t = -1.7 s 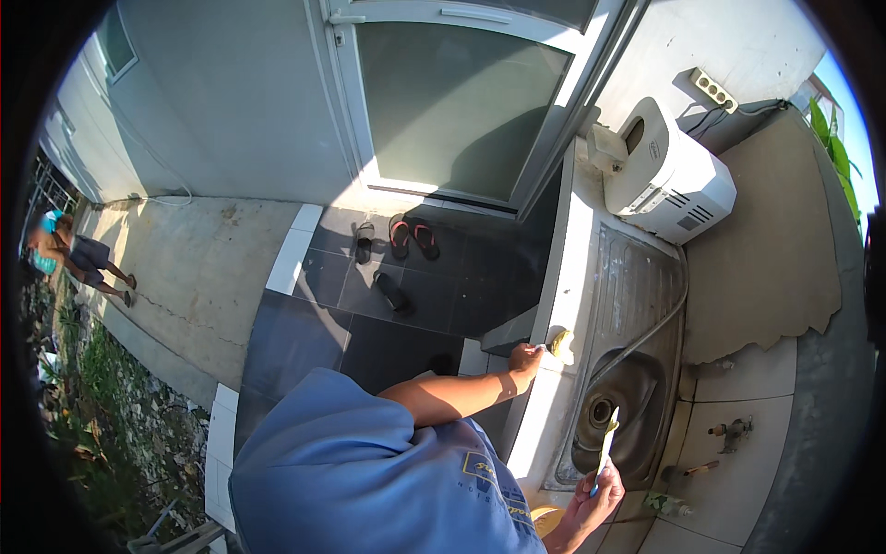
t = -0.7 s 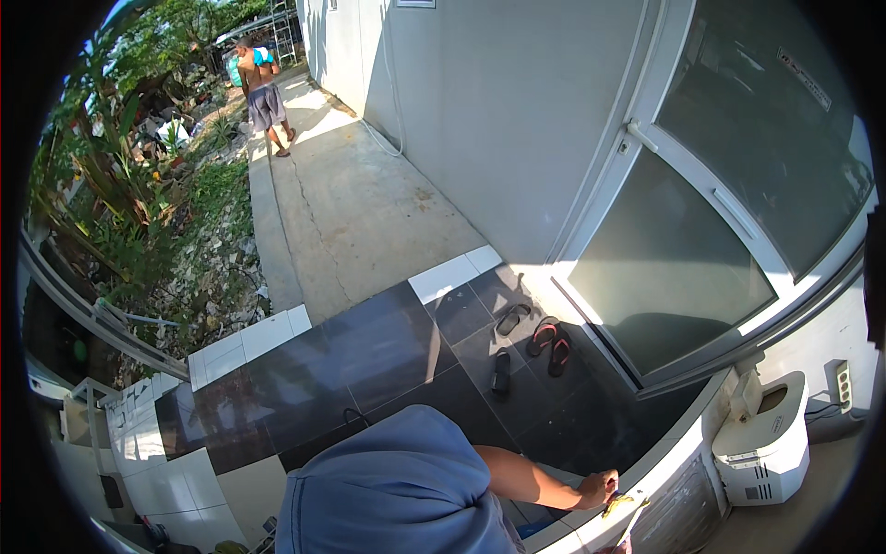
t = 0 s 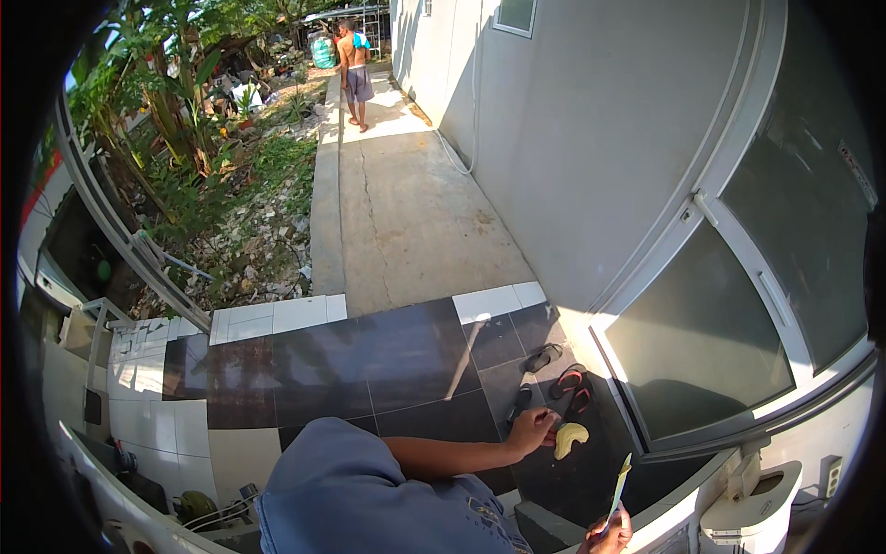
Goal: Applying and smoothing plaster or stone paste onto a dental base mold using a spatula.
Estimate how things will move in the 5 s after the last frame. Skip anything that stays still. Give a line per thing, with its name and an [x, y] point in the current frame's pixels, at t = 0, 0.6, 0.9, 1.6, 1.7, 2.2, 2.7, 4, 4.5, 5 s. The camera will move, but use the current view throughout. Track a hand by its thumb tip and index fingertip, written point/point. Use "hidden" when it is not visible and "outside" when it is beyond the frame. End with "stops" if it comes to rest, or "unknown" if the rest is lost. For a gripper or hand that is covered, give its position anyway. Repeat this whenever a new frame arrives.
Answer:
dental impression tray with yellow plaster: [569, 438] [521, 383] [526, 410] [528, 399] [527, 398] [527, 405] [531, 412] [527, 406] [533, 411] [540, 414]
light blue spatula: [617, 493] [626, 449] [614, 466] [644, 439] [648, 439] [625, 428] [616, 439] [620, 444] stops
left hand: [555, 415]/[560, 420] [512, 361]/[525, 367] [512, 384]/[522, 390] [514, 376]/[529, 372] [512, 380]/[528, 374] [512, 385]/[526, 387] [515, 391]/[529, 395] [515, 387]/[535, 394] [521, 392]/[540, 396] [532, 384]/[544, 387]
right hand: [619, 512]/[610, 507] [639, 477]/[631, 467] [624, 487]/[616, 479] [651, 476]/[651, 462] [653, 474]/[658, 458] [645, 461]/[653, 445] [640, 465]/[644, 455] [650, 471]/[659, 464] stops

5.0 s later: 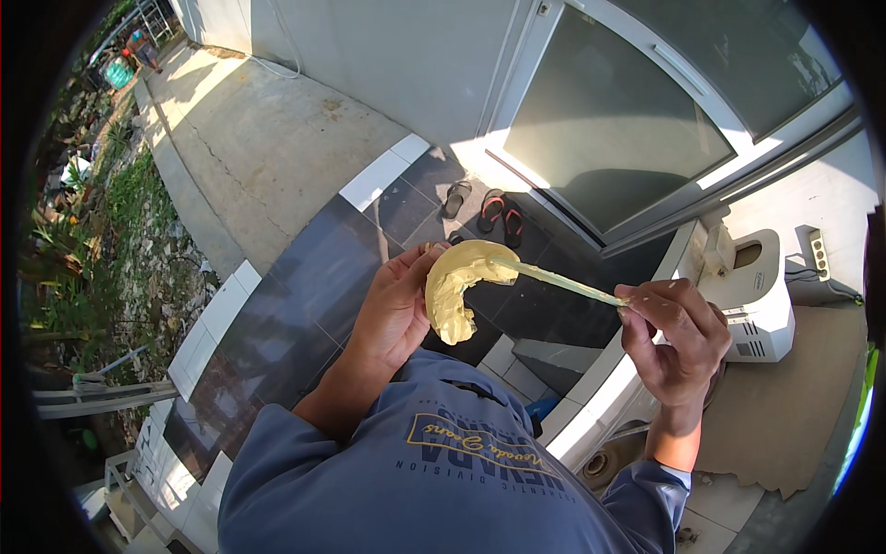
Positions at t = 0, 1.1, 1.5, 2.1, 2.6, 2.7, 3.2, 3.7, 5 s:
right hand: [624, 304]/[633, 292] [629, 303]/[636, 294] [625, 309]/[629, 299] [624, 304]/[630, 295] [620, 307]/[621, 294] [617, 308]/[620, 294] [612, 306]/[614, 292] [619, 304]/[622, 289] [631, 303]/[636, 293]

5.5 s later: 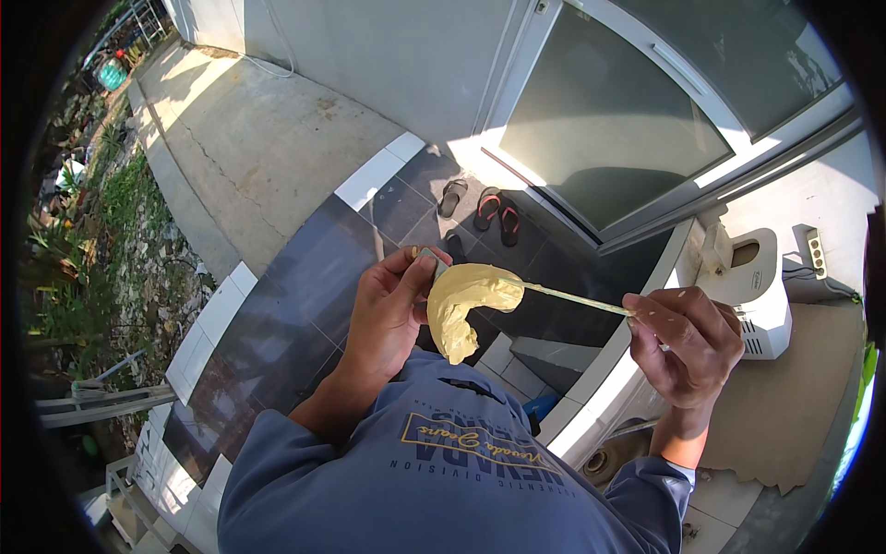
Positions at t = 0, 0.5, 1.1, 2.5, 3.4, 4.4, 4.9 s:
dental impression tray with yellow plaster: [461, 298] [467, 297] [470, 291] [470, 283] [538, 300] [487, 549] outside
light blue spatula: [581, 301] [580, 297] [577, 294] [579, 300] [623, 376] outside outside
left hand: [427, 256]/[446, 260] [429, 255]/[449, 260] [429, 253]/[449, 257] [427, 250]/[450, 248] [495, 251]/[500, 250] [480, 496]/[485, 496] [431, 520]/[437, 518]
right hand: [635, 314]/[640, 303] [623, 313]/[629, 295] [642, 307]/[648, 300] [638, 319]/[646, 306] [609, 398]/[607, 397] outside/[417, 546] outside

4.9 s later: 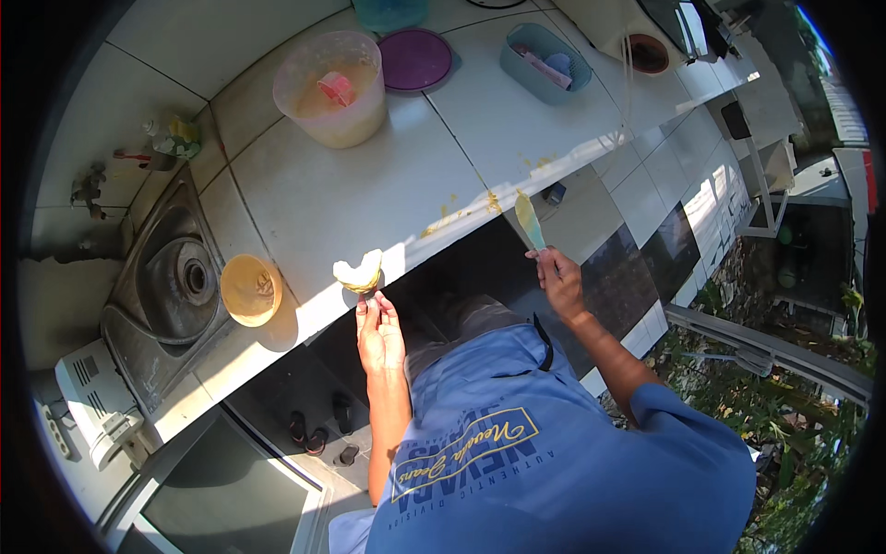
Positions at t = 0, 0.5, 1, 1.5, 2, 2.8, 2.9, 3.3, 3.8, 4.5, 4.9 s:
light blue spatula: [533, 229] [579, 170] [512, 202] [547, 157] [551, 177] [466, 220] [473, 211] [442, 245] [433, 270] [242, 367] [249, 362]
orange mixing bowl: [252, 289] [252, 289] [252, 289] [252, 289] [252, 289] [252, 289] [252, 289] [252, 289] [250, 291] [189, 402] [178, 399]
left hand: [370, 303]/[364, 296] [376, 300]/[370, 295] [368, 294]/[371, 292] [367, 331]/[368, 327] [360, 331]/[360, 323] [325, 327]/[327, 318] [322, 329]/[325, 319] [287, 333]/[310, 300] [249, 295]/[276, 263] [191, 368]/[198, 337] [181, 366]/[184, 334]
right hand: [542, 251]/[531, 256] [585, 190]/[585, 177] [531, 214]/[527, 197] [557, 171]/[557, 154] [560, 196]/[557, 179] [485, 233]/[478, 217] [491, 225]/[486, 209] [467, 253]/[452, 237] [457, 282]/[441, 266] [289, 368]/[251, 375] [288, 387]/[265, 357]

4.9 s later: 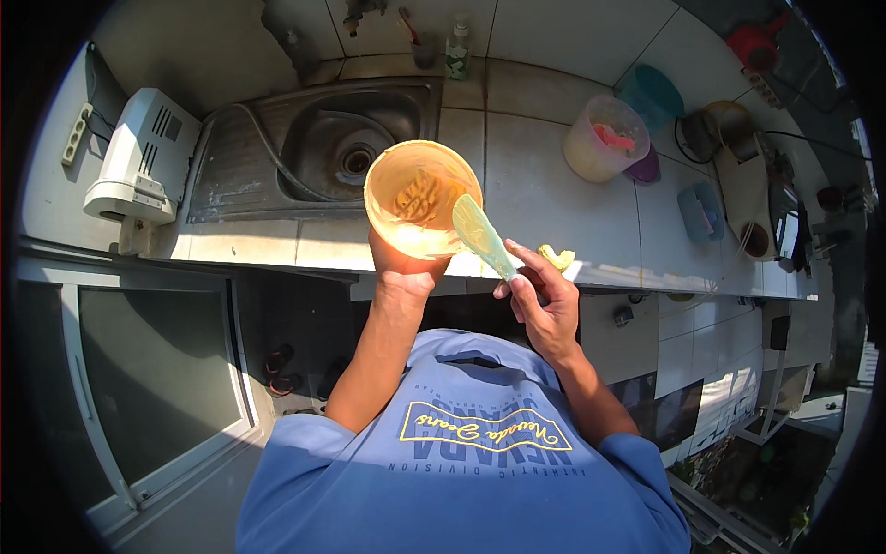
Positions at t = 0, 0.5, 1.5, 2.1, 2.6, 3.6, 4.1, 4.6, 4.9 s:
light blue spatula: [487, 241] [552, 249] [535, 229] [511, 286] [548, 282] [659, 287] [711, 312] [682, 291] [668, 287]
orange mixing bowl: [424, 199] [469, 222] [495, 243] [514, 240] [517, 205] [632, 232] [633, 246] stops
left hand: [387, 189]/[424, 172] [407, 199]/[441, 186] [418, 214]/[460, 200] [438, 207]/[474, 195] [440, 192]/[480, 171] [569, 214]/[590, 210] [592, 242]/[622, 248] [539, 296]/[542, 298] [533, 279]/[538, 283]
right hand: [510, 283]/[508, 249] [584, 273]/[580, 255] [583, 260]/[568, 236] [541, 295]/[526, 287] [563, 311]/[565, 295] [678, 304]/[668, 293] [721, 328]/[715, 318] [697, 305]/[688, 295] [685, 303]/[677, 293]

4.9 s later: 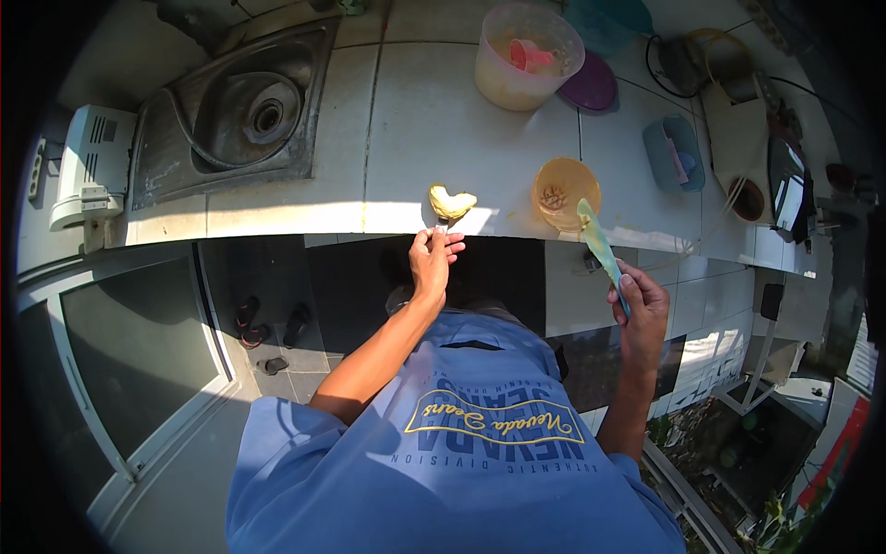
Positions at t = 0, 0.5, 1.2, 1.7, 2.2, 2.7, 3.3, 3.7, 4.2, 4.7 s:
dental impression tray with yellow plaster: [450, 206] [444, 197] [324, 226] [297, 238] [267, 240] [258, 261] [238, 284] [223, 289] [213, 291] [203, 296]
light blue spatula: [602, 251] [577, 230] [453, 254] [429, 248] [427, 238] [443, 249] [396, 286] [382, 283] [387, 289] [401, 293]
left hand: [439, 228]/[448, 232] [418, 213]/[432, 225] [327, 234]/[353, 245] [307, 245]/[337, 254] [292, 251]/[316, 257] [279, 265]/[302, 273] [262, 274]/[289, 285] [257, 282]/[279, 291] [252, 285]/[274, 296] [243, 286]/[267, 296]
right hand: [624, 275]/[614, 260] [598, 262]/[604, 237] [523, 288]/[481, 262] [504, 279]/[467, 264] [498, 286]/[479, 265] [526, 313]/[492, 255] [526, 300]/[419, 287] [514, 291]/[402, 283] [515, 294]/[423, 291] [530, 300]/[423, 291]

